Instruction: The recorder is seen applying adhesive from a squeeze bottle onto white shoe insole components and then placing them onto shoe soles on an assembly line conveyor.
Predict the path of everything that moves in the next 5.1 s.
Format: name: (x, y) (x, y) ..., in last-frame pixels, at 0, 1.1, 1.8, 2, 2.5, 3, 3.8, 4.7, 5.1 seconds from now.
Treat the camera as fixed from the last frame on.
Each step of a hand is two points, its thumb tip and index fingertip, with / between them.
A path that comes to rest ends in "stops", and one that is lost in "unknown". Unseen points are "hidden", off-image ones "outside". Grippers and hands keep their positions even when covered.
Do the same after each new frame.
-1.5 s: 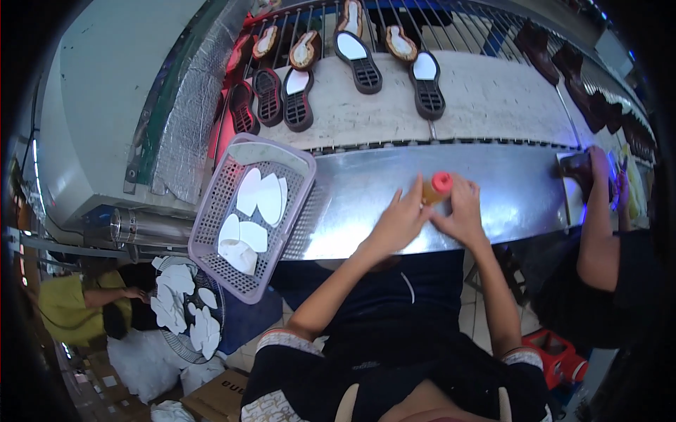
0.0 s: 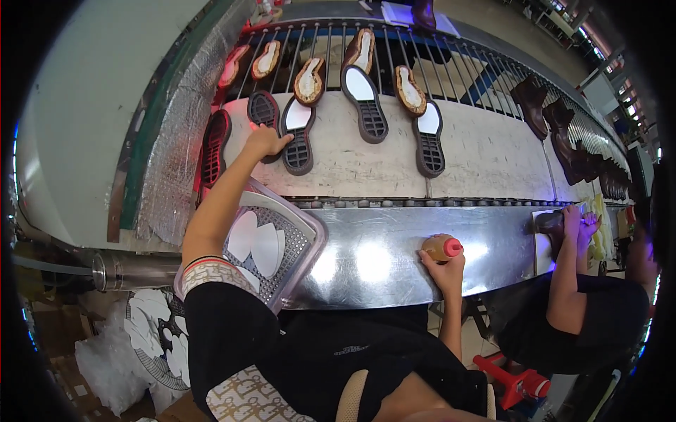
glue squeeze bottle with red cap: (440, 249) (438, 234) (437, 237) (441, 237) (443, 232) (446, 230) (372, 295) (441, 220) (431, 222)
black rubber shoe sole: (265, 123) (359, 246) stops
white insole pad: hidden (265, 257) (238, 223) (331, 251) (348, 204) (358, 213) (332, 278) (361, 262) (354, 214)
left hand: (293, 137)/(269, 136) (335, 256)/(336, 240) (213, 228)/(216, 220) (300, 249)/(299, 238) (330, 196)/(324, 195) (353, 213)/(350, 200) (312, 249)/(343, 237) (358, 245)/(346, 218) (356, 191)/(330, 176)
right hand: (423, 256)/(438, 243) (421, 246)/(435, 232) (419, 248)/(435, 234) (423, 247)/(442, 230) (423, 241)/(450, 229) (437, 245)/(450, 224) (390, 308)/(369, 293) (447, 229)/(429, 217) (437, 230)/(422, 217)

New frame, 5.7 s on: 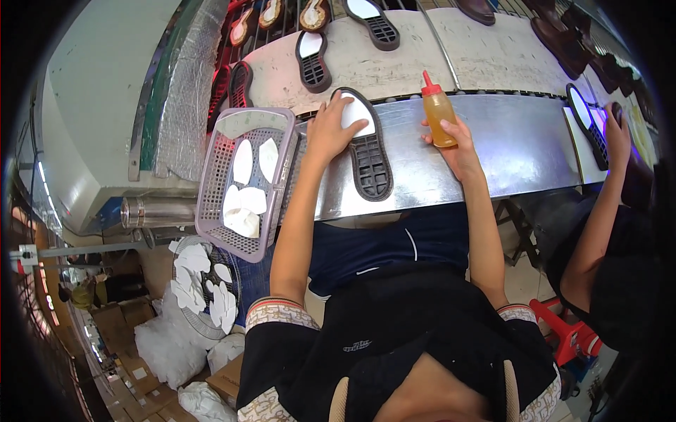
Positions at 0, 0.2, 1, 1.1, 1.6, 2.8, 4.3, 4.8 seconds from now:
glue squeeze bottle with red cap: (438, 114) (457, 118) (466, 135) (470, 136) (466, 139) (461, 120) (475, 121) (459, 117)
black rubber shoe sole: (364, 145) (365, 144) (271, 30) (273, 32) (275, 48) (295, 38) stops
white insole pad: (356, 115) (358, 115) (264, 11) (267, 14) (272, 35) (291, 24) stops
black rubber shoe sole: (240, 87) (240, 87) (240, 87) (240, 87) (240, 87) (253, 83) (382, 161) (382, 161)
white insole pad: (243, 161) (243, 161) (243, 161) (243, 161) (243, 161) (243, 161) (252, 151) (220, 139)
left hand: (369, 128)/(349, 100) (373, 136)/(358, 110) (287, 20)/(273, 18) (286, 23)/(273, 20) (297, 51)/(279, 43) (267, 106)/(260, 81) (257, 143)/(251, 142) (213, 148)/(205, 144)
right hand: (443, 123)/(431, 111) (440, 126)/(462, 108) (445, 131)/(465, 126) (447, 132)/(467, 127) (446, 134)/(469, 129) (439, 121)/(460, 114) (450, 122)/(469, 114) (436, 119)/(467, 113)

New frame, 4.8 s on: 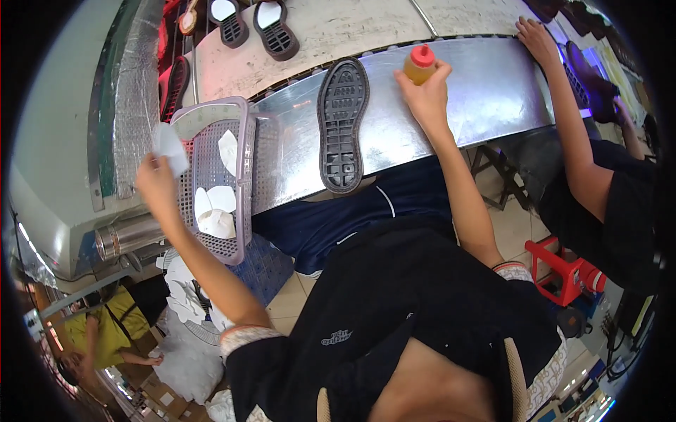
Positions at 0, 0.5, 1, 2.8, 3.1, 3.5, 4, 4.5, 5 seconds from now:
glue squeeze bottle with red cap: (419, 65) (401, 74) (437, 87) (432, 62) (426, 62) (424, 60) (428, 64) stops
black rubber shoe sole: (342, 124) (342, 124) (342, 124) (342, 124) (335, 128) (332, 127) (294, 80) (196, 44) (215, 64)
white insole pad: (170, 149) (331, 96) (334, 92) (345, 84) (337, 93) (333, 94) (294, 39) (187, 28) (209, 46)
left hand: (163, 161)/(155, 159) (316, 96)/(315, 93) (313, 78)/(344, 69) (353, 100)/(330, 85) (328, 118)/(336, 93) (331, 121)/(341, 91) (317, 71)/(298, 44) (209, 35)/(193, 30) (230, 58)/(215, 49)
right hand: (394, 71)/(426, 60) (382, 88)/(412, 69) (434, 108)/(433, 71) (413, 74)/(428, 52) (413, 76)/(426, 54) (410, 75)/(424, 54) (417, 77)/(431, 60) (423, 83)/(443, 68) (424, 82)/(443, 69)

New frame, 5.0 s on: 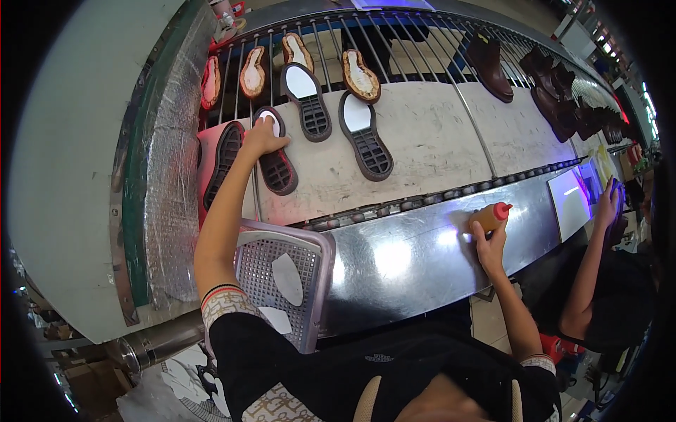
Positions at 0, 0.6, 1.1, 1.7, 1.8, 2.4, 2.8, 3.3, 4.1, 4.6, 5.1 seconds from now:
glue squeeze bottle with red cap: (489, 218) (481, 220) (476, 218) (465, 204) (462, 203) (477, 221) stops
boot upper with tan and white underside: (252, 72) (255, 70) (256, 83) (260, 102) stops
left hand: (281, 142)/(263, 121) (252, 86)/(236, 66) (265, 99)/(243, 85) (407, 217)/(427, 189) (407, 281)/(425, 254) (367, 272)/(360, 263) (357, 271)/(354, 262) (373, 279)/(371, 270) (355, 275)/(351, 265) (355, 275)/(351, 265) (370, 274)/(368, 267)
right hand: (474, 223)/(489, 210) (464, 233)/(477, 217) (455, 225)/(470, 209) (448, 214)/(465, 199) (444, 214)/(461, 197) (466, 237)/(489, 225) (535, 419)/outside outside (377, 243)/(379, 240) (378, 242)/(380, 242) (396, 240)/(396, 235)

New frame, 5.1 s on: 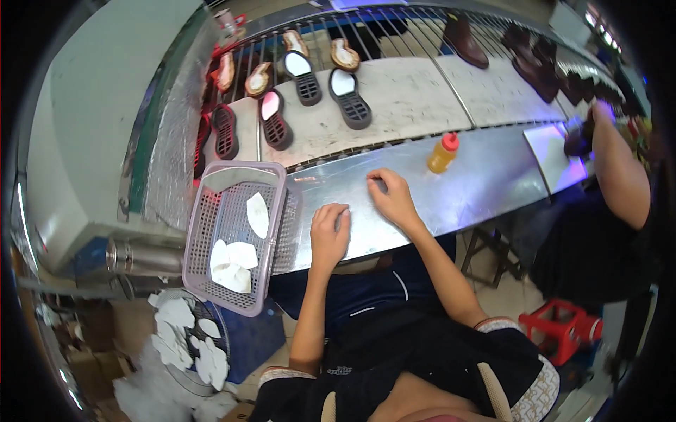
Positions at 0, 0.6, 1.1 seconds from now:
left hand: (346, 214)/(346, 209) (231, 134)/(220, 122) (247, 150)/(222, 139)

